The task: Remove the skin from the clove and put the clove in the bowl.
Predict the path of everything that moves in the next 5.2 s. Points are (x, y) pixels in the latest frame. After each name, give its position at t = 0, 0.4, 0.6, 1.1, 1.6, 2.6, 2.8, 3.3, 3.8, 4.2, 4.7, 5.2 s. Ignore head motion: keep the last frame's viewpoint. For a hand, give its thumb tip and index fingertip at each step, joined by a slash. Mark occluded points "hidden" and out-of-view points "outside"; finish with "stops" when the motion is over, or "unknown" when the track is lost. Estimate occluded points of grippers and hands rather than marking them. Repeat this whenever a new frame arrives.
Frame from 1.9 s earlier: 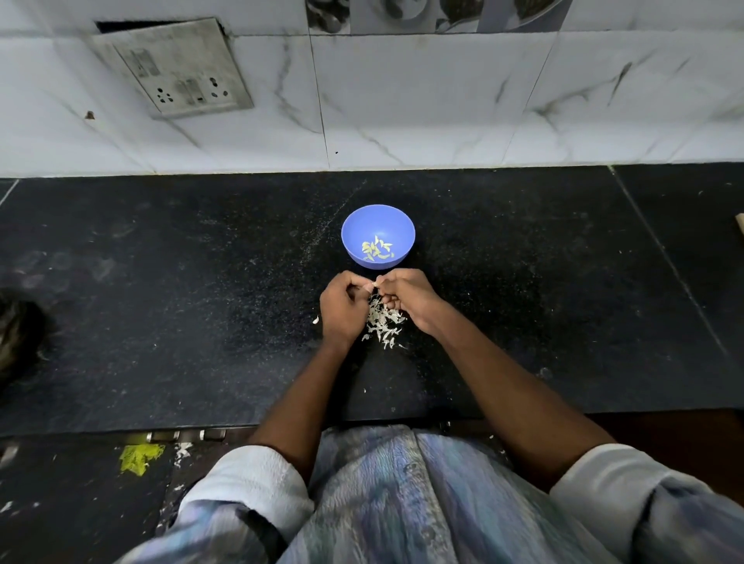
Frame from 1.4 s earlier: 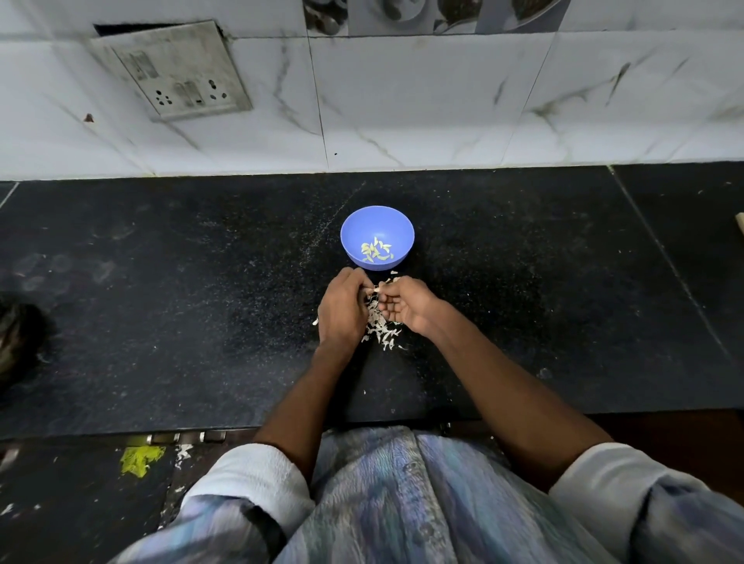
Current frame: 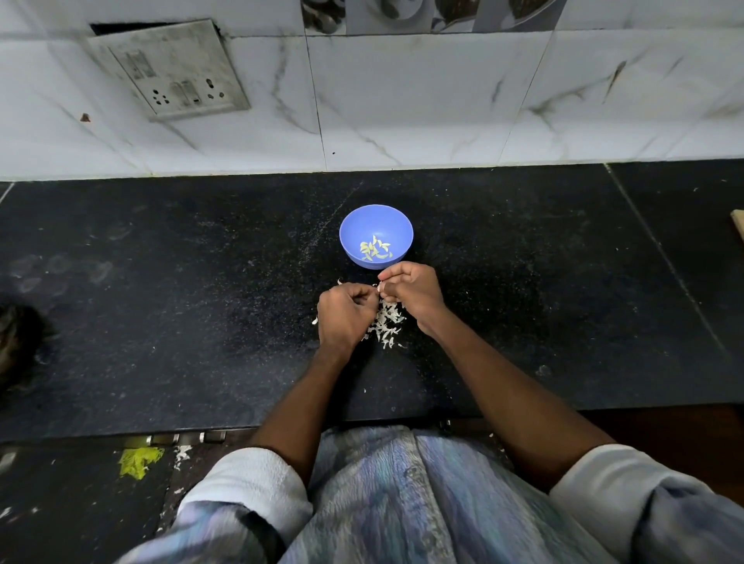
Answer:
small garlic clove: (379, 288) (377, 287) (378, 287) (378, 293) (376, 290) (377, 286) (380, 285) (370, 296) (372, 252) hidden hidden hidden
left hand: (371, 296)/(377, 296) (371, 295)/(374, 297) (367, 292)/(372, 292) (372, 297)/(374, 298) (371, 294)/(374, 297) (368, 293)/(370, 299) (373, 301)/(366, 294) (363, 302)/(367, 305) (368, 253)/(371, 249) (326, 260)/(331, 248) (299, 317)/(311, 306) (333, 306)/(337, 299)
right hand: (384, 293)/(382, 283) (383, 292)/(381, 284) (384, 289)/(381, 282) (384, 295)/(380, 286) (379, 293)/(379, 285) (382, 294)/(381, 280) (384, 294)/(382, 279) (372, 294)/(374, 300) (377, 268)/(383, 289) (366, 290)/(365, 292) (352, 316)/(345, 315) (367, 295)/(353, 297)

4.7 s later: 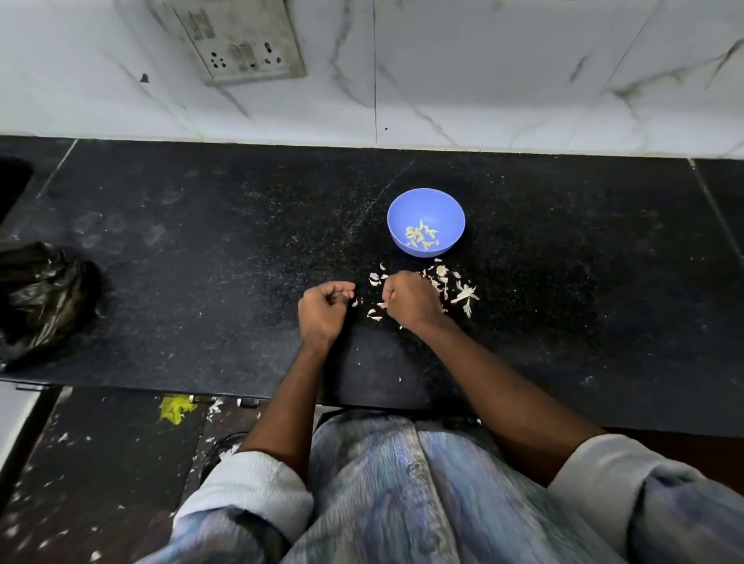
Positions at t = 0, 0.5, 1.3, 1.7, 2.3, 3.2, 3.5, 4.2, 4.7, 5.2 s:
small garlic clove: hidden (398, 284) (398, 291) (399, 287) (398, 278) (407, 277) stops
left hand: (339, 298)/(353, 289) (375, 292)/(379, 285) (391, 294)/(395, 291) (394, 288)/(398, 286) (389, 278)/(396, 280) (402, 277)/(405, 277) (400, 279)/(404, 279) (404, 281)/(413, 288) (400, 279)/(404, 281) (398, 281)/(407, 283)
right hand: (393, 303)/(385, 301) (410, 284)/(396, 285) (403, 293)/(403, 292) (405, 301)/(403, 294) (403, 284)/(401, 282) (408, 281)/(410, 277) (409, 284)/(408, 279) (409, 285)/(408, 280) (408, 282)/(407, 277) (417, 276)/(415, 270)

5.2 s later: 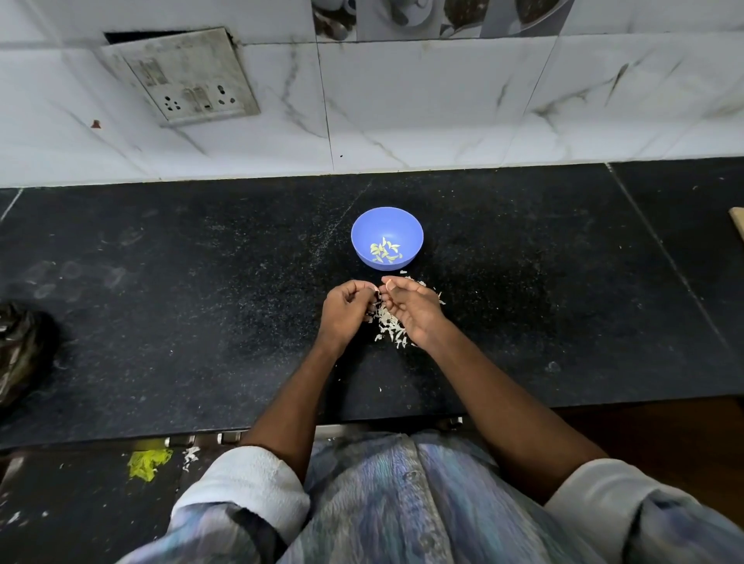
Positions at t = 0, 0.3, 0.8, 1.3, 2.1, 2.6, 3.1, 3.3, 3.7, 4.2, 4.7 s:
left hand: (368, 294)/(377, 295) (373, 297)/(373, 289) (373, 294)/(376, 291) (361, 292)/(369, 294) (362, 294)/(373, 295) (374, 300)/(378, 290) (369, 279)/(373, 280) (372, 280)/(377, 281) (374, 285)/(382, 283) (375, 294)/(380, 290) (378, 299)/(384, 293)
right hand: (386, 288)/(382, 282) (385, 297)/(383, 286) (381, 295)/(379, 291) (379, 295)/(375, 293) (385, 301)/(378, 300) (385, 290)/(381, 289) (381, 284)/(378, 280) (386, 287)/(384, 283) (388, 288)/(385, 283) (393, 289)/(387, 287) (394, 289)/(391, 289)

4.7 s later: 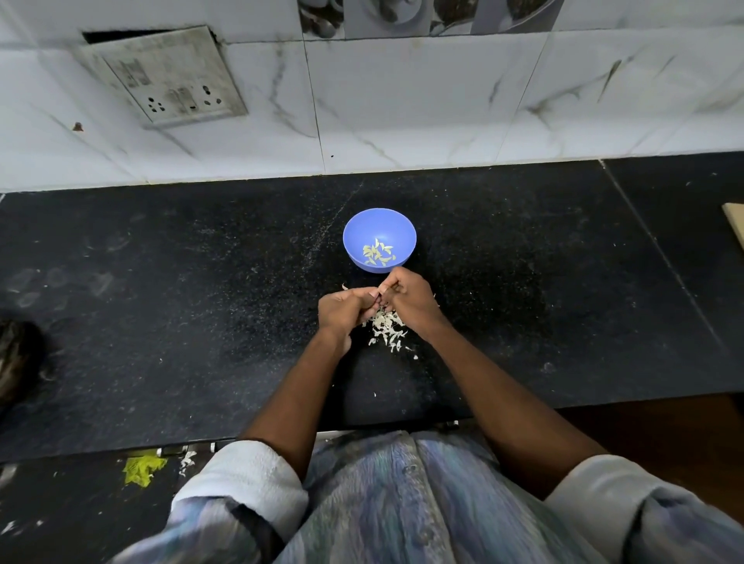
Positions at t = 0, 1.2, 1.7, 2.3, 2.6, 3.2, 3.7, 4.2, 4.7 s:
left hand: (371, 303)/(378, 296) (376, 291)/(376, 286) (384, 292)/(382, 285) (382, 293)/(382, 295) (379, 293)/(381, 298) stops

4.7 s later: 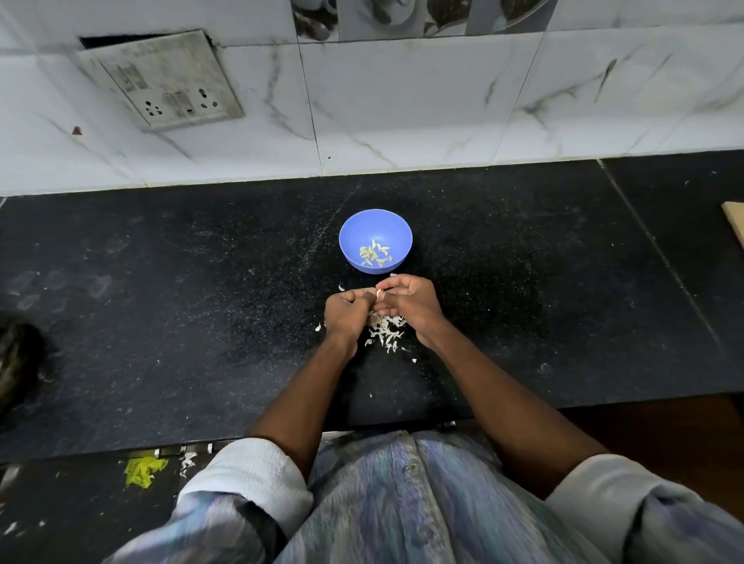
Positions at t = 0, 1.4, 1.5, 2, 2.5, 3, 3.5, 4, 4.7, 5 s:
left hand: (372, 296)/(379, 298) (377, 293)/(378, 298) (375, 293)/(379, 297) (372, 292)/(378, 292) (372, 296)/(373, 292) (375, 291)/(376, 291) (378, 294)/(377, 296) (373, 289)/(378, 290) (363, 280)/(366, 299) (376, 289)/(376, 290)

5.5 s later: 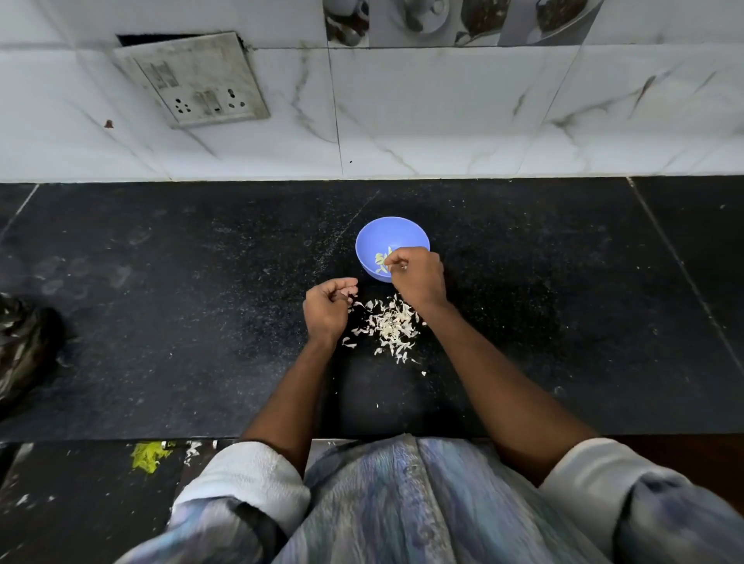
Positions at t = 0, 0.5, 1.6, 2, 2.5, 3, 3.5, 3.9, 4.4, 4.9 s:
left hand: (337, 302)/(354, 286) (319, 319)/(330, 310) (331, 319)/(347, 310) (373, 344)/(381, 346) (333, 324)/(347, 315) (340, 352)/(351, 350) (359, 322)/(359, 322) (360, 317)/(369, 309) (368, 317)/(372, 311) (360, 327)/(368, 323)
right hand: (397, 267)/(387, 264) (352, 322)/(346, 311) (385, 302)/(378, 305) (403, 303)/(393, 301) (397, 301)/(390, 300) (377, 315)/(369, 315) (381, 316)/(378, 310) (401, 307)/(392, 302) (374, 307)/(372, 311) (375, 325)/(372, 327)

